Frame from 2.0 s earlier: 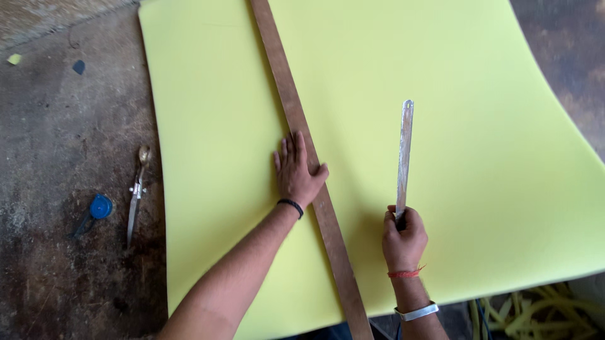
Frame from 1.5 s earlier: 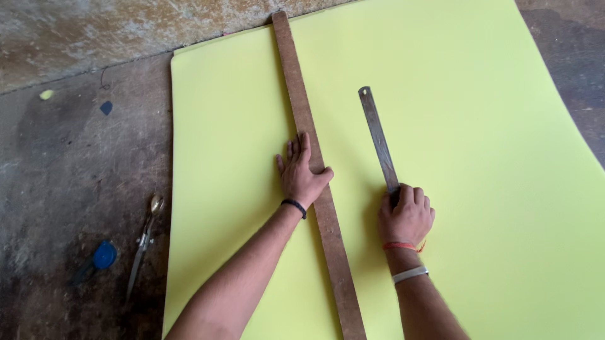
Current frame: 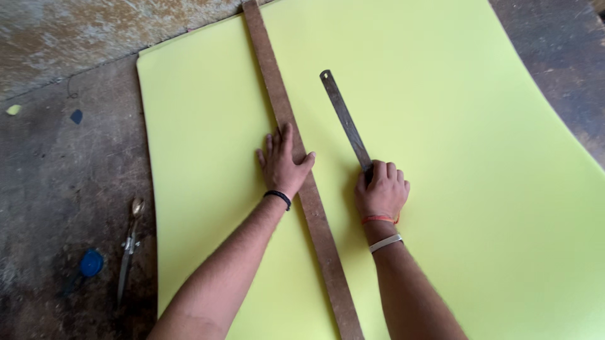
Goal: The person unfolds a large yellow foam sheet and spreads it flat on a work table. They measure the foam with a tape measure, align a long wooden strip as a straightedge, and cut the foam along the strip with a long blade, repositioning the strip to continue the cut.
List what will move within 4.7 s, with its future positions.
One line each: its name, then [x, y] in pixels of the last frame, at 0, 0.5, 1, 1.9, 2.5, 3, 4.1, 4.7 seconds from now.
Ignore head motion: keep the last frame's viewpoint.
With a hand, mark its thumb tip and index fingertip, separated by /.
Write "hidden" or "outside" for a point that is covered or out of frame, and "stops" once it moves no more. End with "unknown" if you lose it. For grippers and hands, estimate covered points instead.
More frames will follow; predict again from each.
long steel blade: [346, 123] [338, 142] [347, 188] [357, 185] [353, 190] [353, 195] [349, 185] [415, 170]
long wooden strip: [299, 156] [310, 209] [311, 221] [308, 207] [300, 169] [298, 166] [310, 204] [307, 208]
left hand: [315, 156]/[289, 124] [358, 317]/[322, 269] [350, 312]/[319, 266] [352, 308]/[321, 263] [312, 162]/[285, 129] [312, 164]/[286, 132] [317, 243]/[301, 181] [305, 249]/[301, 197]
right hand: [365, 173]/[373, 168] [362, 190]/[370, 184] [366, 236]/[375, 230] [369, 234]/[381, 226] [372, 235]/[380, 226] [372, 238]/[379, 229] [369, 233]/[376, 228] [370, 227]/[371, 226]

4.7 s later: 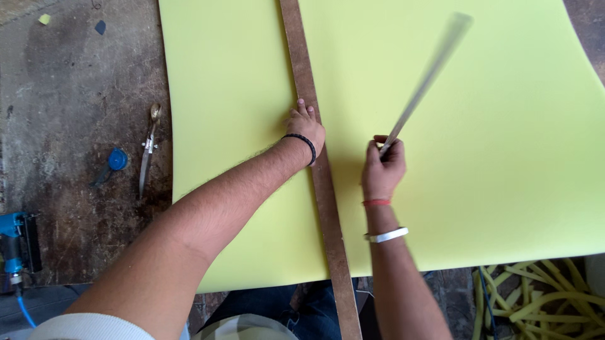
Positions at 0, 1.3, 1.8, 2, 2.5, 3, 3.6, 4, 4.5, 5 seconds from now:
long steel blade: [423, 87] [380, 100] [388, 100] [389, 104] [381, 116] [360, 85] outside outside outside outside
long wooden strip: [313, 127] [349, 88] [350, 75] [349, 74] [342, 87] [311, 62] [304, 54] [304, 47] [303, 46] [302, 42]
left hand: [307, 165]/[308, 117] [237, 182]/[213, 158] [232, 105]/[201, 85] [233, 79]/[202, 62] [279, 78]/[263, 42] [316, 105]/[305, 45] [311, 110]/[297, 50] [311, 114]/[302, 69] [314, 116]/[301, 59] [313, 116]/[300, 58]
right hand: [370, 144]/[372, 144] [363, 155]/[367, 156] [363, 153]/[371, 161] [362, 154]/[370, 164] [353, 163]/[360, 174] [327, 132]/[325, 127] [336, 31]/[332, 35] [308, 7]/outside outside outside

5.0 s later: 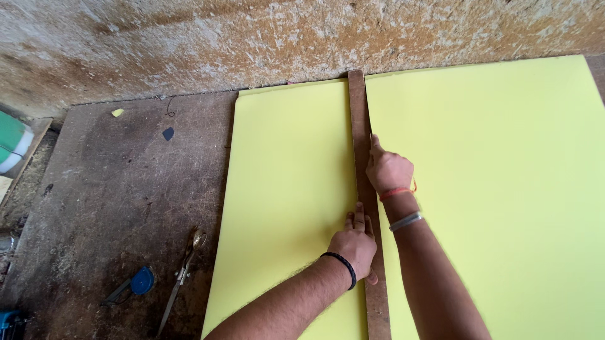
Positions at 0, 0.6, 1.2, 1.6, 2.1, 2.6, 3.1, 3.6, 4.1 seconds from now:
long steel blade: [370, 118] [368, 124] [373, 186] [385, 316] [384, 323] outside outside outside outside
long wooden strip: [368, 203] [367, 207] [365, 218] [365, 238] [371, 284] [370, 321] outside outside outside
left hand: [371, 286]/[363, 215] [369, 286]/[362, 214] [365, 280]/[361, 214] [364, 272]/[360, 207] outside/[368, 303] outside/[374, 305] outside outside outside
right hand: [373, 154]/[372, 138] [371, 156]/[371, 142] [375, 224]/[378, 202] outside/[389, 336] outside/[387, 330] outside outside outside outside

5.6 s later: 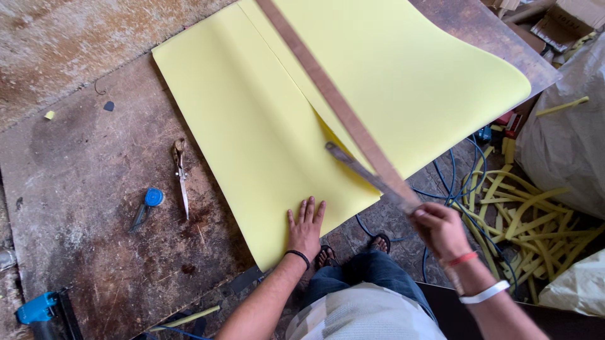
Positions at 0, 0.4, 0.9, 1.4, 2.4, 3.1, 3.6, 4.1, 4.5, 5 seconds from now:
long steel blade: [367, 175] [416, 144] [358, 105] [338, 75] [271, 89] [365, 157] outside outside hidden hidden
long wooden strip: [338, 104] [388, 90] [420, 113] stops
cut yellow foam piece: [260, 137] [262, 131] [263, 144] [228, 131] [231, 105] [236, 97] [409, 204] outside hidden hidden
left hand: [313, 231]/[322, 199] [296, 235]/[311, 208] [287, 252]/[298, 227] [185, 93]/[185, 78] [209, 136]/[193, 134] [192, 102]/[193, 100] [340, 136]/[359, 130] outside outside outside
right hand: [418, 211]/[412, 214] [452, 168]/[451, 170] [398, 137]/[392, 129] [341, 135]/[339, 131] [278, 127]/[277, 124] [341, 196]/[339, 191] outside outside unknown

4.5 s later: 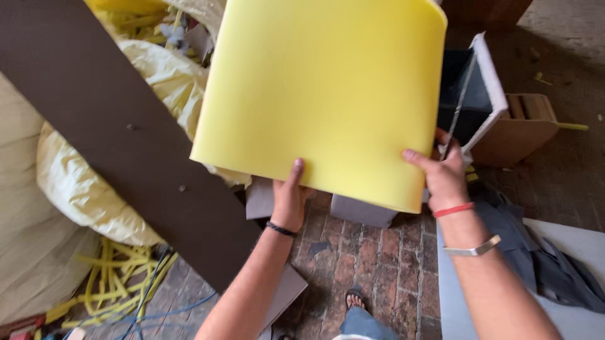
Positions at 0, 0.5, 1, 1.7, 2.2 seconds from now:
long steel blade: [459, 99] [560, 1] [275, 120] outside outside
cut yellow foam piece: [321, 94] [428, 27] [383, 44] hidden hidden
left hand: [299, 162]/[298, 155] [396, 105]/[389, 114] [285, 195]/[288, 197] outside outside
right hand: [405, 153]/[421, 130] [513, 51]/[536, 28] [312, 148]/[307, 142] outside outside

